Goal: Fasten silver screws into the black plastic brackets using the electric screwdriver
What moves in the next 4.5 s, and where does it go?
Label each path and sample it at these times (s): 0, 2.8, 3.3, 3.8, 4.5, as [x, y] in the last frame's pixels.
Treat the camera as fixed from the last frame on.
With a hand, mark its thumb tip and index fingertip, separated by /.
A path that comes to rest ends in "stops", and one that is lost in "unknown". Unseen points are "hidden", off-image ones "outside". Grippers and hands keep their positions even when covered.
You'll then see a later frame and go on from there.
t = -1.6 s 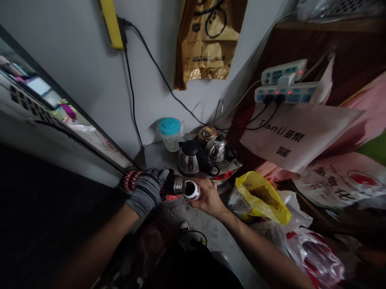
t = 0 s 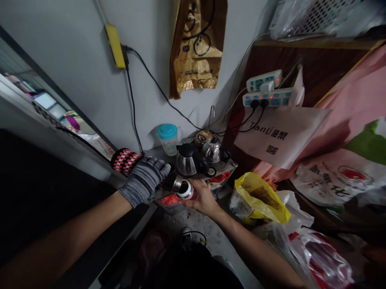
shiny steel kettle with black handle: [212, 150] [222, 142] [215, 170] [210, 173] [198, 172]
black thermos bottle: [168, 179] hidden [174, 187] stops
small pink flask with white rim: [185, 190] [175, 178] hidden hidden hidden
right hand: [178, 204]/[183, 182] [232, 135]/[237, 138] [224, 164]/[234, 163] [219, 169]/[233, 167] [206, 170]/[218, 166]

